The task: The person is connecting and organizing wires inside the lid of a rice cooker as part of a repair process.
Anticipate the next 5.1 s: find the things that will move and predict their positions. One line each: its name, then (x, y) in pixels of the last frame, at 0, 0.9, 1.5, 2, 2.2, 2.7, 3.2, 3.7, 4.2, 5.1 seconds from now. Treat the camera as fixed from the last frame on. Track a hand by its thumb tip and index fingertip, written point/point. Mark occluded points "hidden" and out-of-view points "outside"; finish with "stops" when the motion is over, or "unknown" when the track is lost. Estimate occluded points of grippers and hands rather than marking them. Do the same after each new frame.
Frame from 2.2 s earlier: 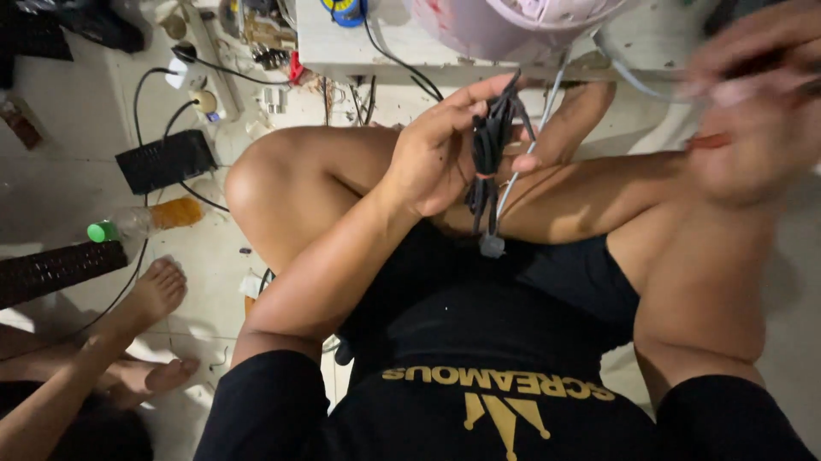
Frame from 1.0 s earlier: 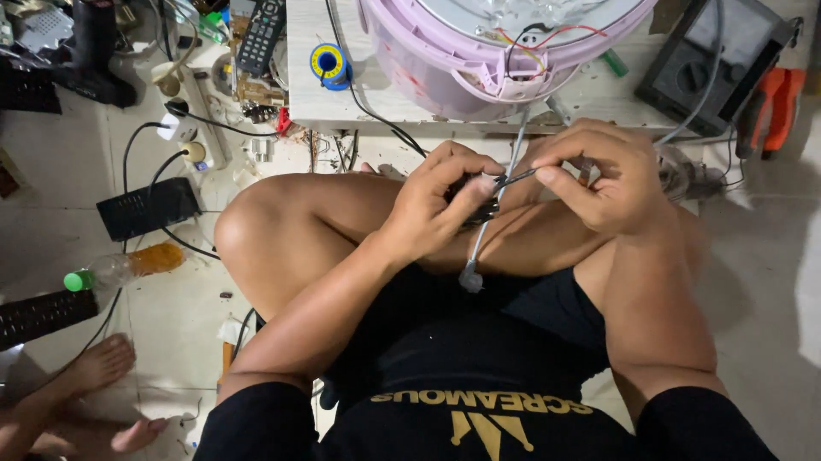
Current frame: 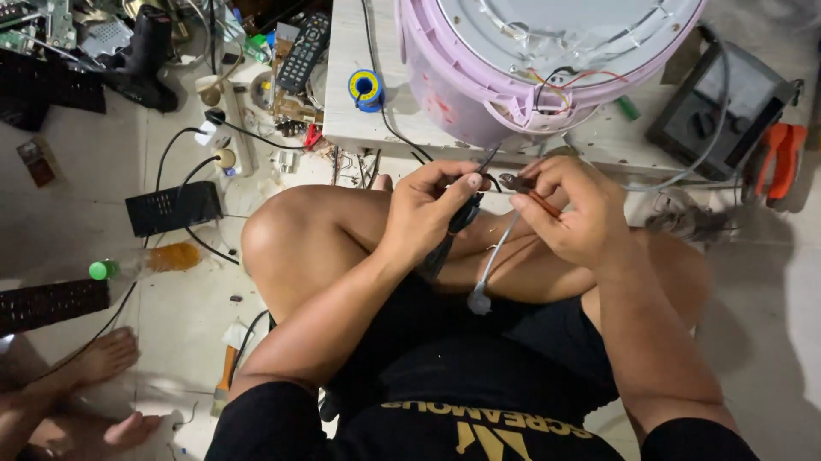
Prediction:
bundle of black heat-shrink tubing: (459, 220) (465, 227) (453, 235) (445, 233) (443, 234) (442, 239) (450, 261) (549, 170) (675, 55) (675, 55)
small red-handled wire cutters: (529, 192) (517, 195) (520, 211) (631, 117) (609, 100) (600, 118) stops
left hand: (476, 178)/(476, 169) (481, 192)/(482, 187) (485, 194)/(491, 183) (487, 190)/(492, 192) (490, 193)/(497, 200) (496, 201)/(498, 212) (526, 239)/(525, 246) (781, 141)/(776, 125) (683, 188)/(700, 155) (544, 191)/(642, 114)
right hand: (513, 194)/(538, 195) (507, 192)/(533, 215) (508, 203)/(538, 223) (622, 128)/(635, 124) (593, 122)/(607, 120) (622, 148)/(635, 151) (585, 240)/(577, 235) outside (649, 170)/(662, 155) (660, 128)/(668, 103)

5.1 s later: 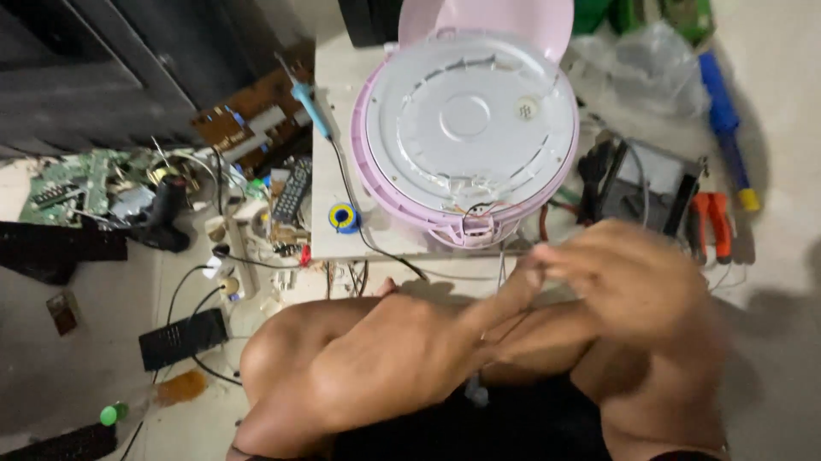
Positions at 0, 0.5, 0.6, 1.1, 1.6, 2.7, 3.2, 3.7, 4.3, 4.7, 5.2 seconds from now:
short black heat-shrink sleeve: hidden (571, 206) (571, 210) (506, 227) (510, 227) hidden (543, 220) (527, 223) (517, 224) (513, 222) (505, 222)
thin red and black cooker wires: (480, 210) (487, 227) (501, 230) (499, 227) (500, 229) (500, 219) stops
left hand: (475, 326)/(522, 265) (487, 241)/(490, 209) (493, 238)/(487, 227) (485, 230)/(484, 226) (491, 228)/(483, 233) (486, 228)/(482, 217) (484, 229)/(483, 227) (472, 229)/(473, 224) (471, 224)/(472, 225) (472, 228)/(475, 223) (481, 230)/(480, 224)
right hand: (549, 265)/(545, 249) (578, 215)/(583, 201) (576, 221)/(579, 204) (513, 225)/(512, 221) (522, 231)/(520, 233) (598, 242)/(596, 190) (541, 228)/(560, 204) (527, 230)/(539, 222) (518, 230)/(531, 221) (514, 234)/(526, 219) (513, 234)/(510, 219)

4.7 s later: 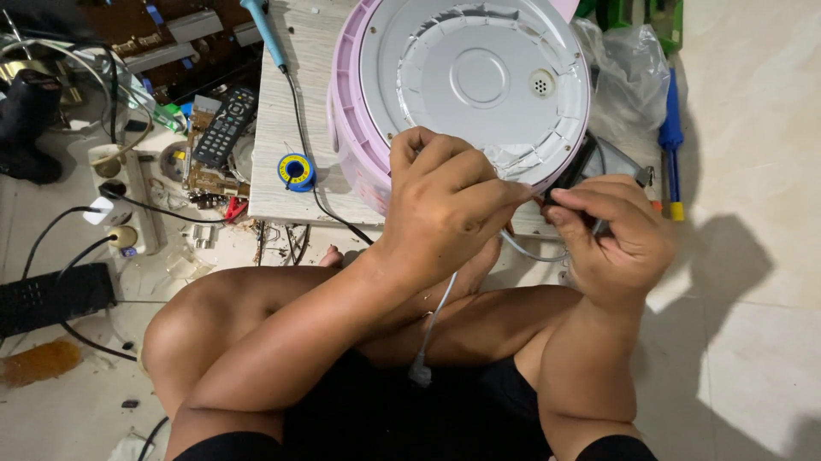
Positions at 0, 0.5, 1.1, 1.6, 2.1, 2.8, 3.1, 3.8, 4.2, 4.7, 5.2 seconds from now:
short black heat-shrink sleeve: (545, 196) (538, 194) (533, 196) (527, 196) (519, 198) (509, 197) (504, 197) stops
thin red and black cooker wires: (535, 193) (535, 192) (526, 194) (501, 194) (496, 197) (490, 195) (485, 195) (488, 190) (491, 196) (510, 202) (507, 199)
left hand: (514, 193)/(525, 189) (522, 198)/(530, 191) (515, 205)/(538, 171) (453, 162)/(473, 140) (441, 188)/(442, 176) (474, 199)/(464, 191) (471, 187)/(466, 182) (473, 192)/(477, 180) (478, 205)/(484, 193) (475, 204)/(478, 193) (473, 194)/(496, 164)
right hand: (540, 209)/(563, 196) (541, 209)/(548, 193) (538, 208)/(555, 200) (534, 201)/(545, 195) (526, 204)/(539, 198) (513, 201)/(525, 194) (512, 203)/(519, 197) (503, 208)/(502, 195) (507, 205)/(528, 199) (517, 219)/(545, 198) (537, 211)/(550, 207)

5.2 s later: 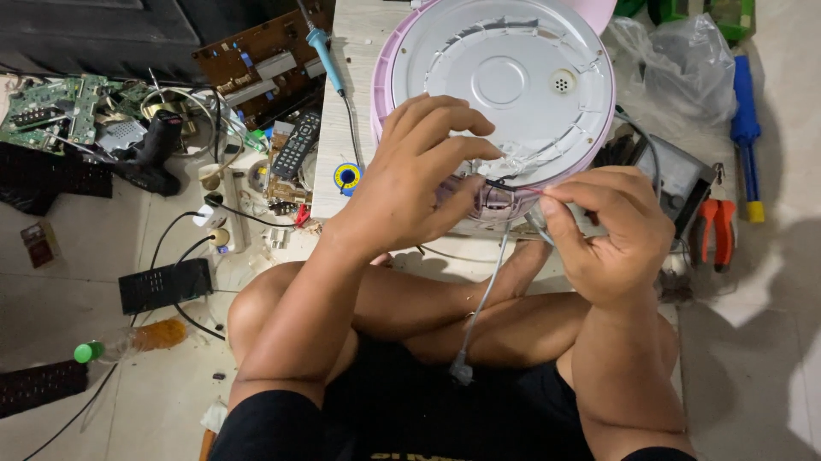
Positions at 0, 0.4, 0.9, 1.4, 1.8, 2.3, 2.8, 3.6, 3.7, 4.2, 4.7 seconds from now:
thin red and black cooker wires: (513, 190) (531, 194) (525, 191) (516, 194) (520, 199) (526, 198) (530, 213) (528, 204) (531, 207) (535, 205) (539, 208)
left hand: (474, 184)/(490, 155) (514, 195)/(507, 185) (512, 187)/(508, 176) (507, 190)/(513, 176) (509, 198)/(511, 187) (517, 212)/(509, 203) (522, 217)/(515, 208) (517, 216)/(513, 206) (515, 217)/(517, 206) (520, 207)/(522, 196) (522, 206)/(522, 197)
right hand: (544, 200)/(553, 194) (546, 205)/(551, 195) (563, 198)/(575, 191) (518, 210)/(527, 205) (525, 223)/(529, 212) (535, 204)/(535, 202) (552, 211)/(563, 191) (537, 215)/(534, 215) (551, 208)/(552, 211) (547, 227)/(555, 220) (523, 246)/(565, 216)

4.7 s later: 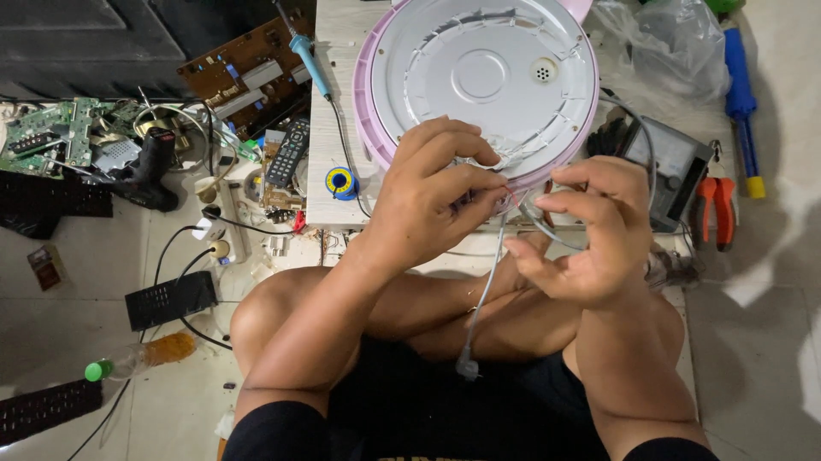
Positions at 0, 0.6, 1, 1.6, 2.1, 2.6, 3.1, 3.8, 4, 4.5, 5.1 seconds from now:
small red-handled wire cutters: (544, 205) (544, 205) (544, 205) (544, 205) (544, 205) (544, 205) (554, 189) (589, 158) (625, 123) (667, 185) (546, 204)
thin red and black cooker wires: (516, 195) (524, 200) (526, 204) (520, 195) (518, 192) (491, 198) (490, 182) (483, 164) (489, 167) (507, 177) (516, 189)
left hand: (500, 194)/(498, 185) (515, 206)/(513, 192) (520, 208)/(517, 196) (504, 197)/(505, 186) (505, 201)/(512, 191) (498, 196)/(503, 187) (494, 183)/(495, 172) (473, 176)/(471, 161) (475, 186)/(478, 173) (499, 191)/(501, 183) (511, 192)/(514, 186)
right hand: (506, 234)/(544, 200) (536, 209)/(538, 201) (541, 214)/(538, 211) (542, 193)/(551, 193) (532, 191)/(538, 188) (706, 151)/(667, 160) (569, 184)/(579, 191) (598, 162)/(590, 172) (694, 131)/(676, 129) (714, 184)/(641, 177) (534, 208)/(548, 219)

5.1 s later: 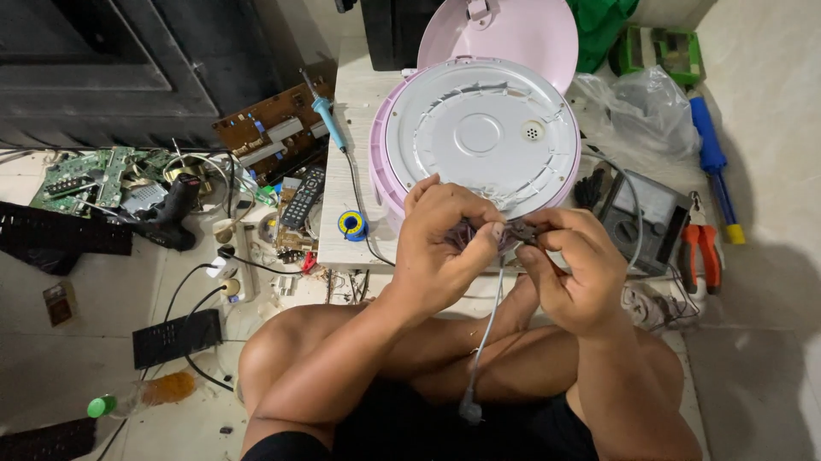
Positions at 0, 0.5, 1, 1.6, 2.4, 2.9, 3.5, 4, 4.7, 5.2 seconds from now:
small red-handled wire cutters: (532, 238) (526, 235) (530, 238) (566, 220) hidden hidden hidden (504, 199) (504, 199) hidden
gray power cord with plug: (489, 325) (489, 325) (489, 325) (489, 325) (489, 325) (489, 325) (489, 325) (464, 287) (484, 255) (459, 296)
thin red and black cooker wires: (505, 225) (504, 227) (507, 228) (508, 231) (495, 218) (454, 233) hidden hidden hidden hidden
left hand: (500, 225)/(502, 220) (499, 227)/(504, 221) (502, 228)/(504, 223) (504, 231)/(504, 225) (491, 231)/(496, 210) (354, 251)/(347, 232) (396, 288)/(381, 277) (414, 297)/(377, 287) (400, 308)/(370, 294) (382, 304)/(369, 290)
right hand: (522, 240)/(535, 252) (518, 240)/(533, 257) (521, 240)/(540, 266) (575, 210)/(584, 245) (540, 220)/(549, 202) (555, 221)/(559, 220) (471, 327)/(483, 314) (454, 311)/(453, 300) (459, 280)/(452, 273) (447, 312)/(443, 299)

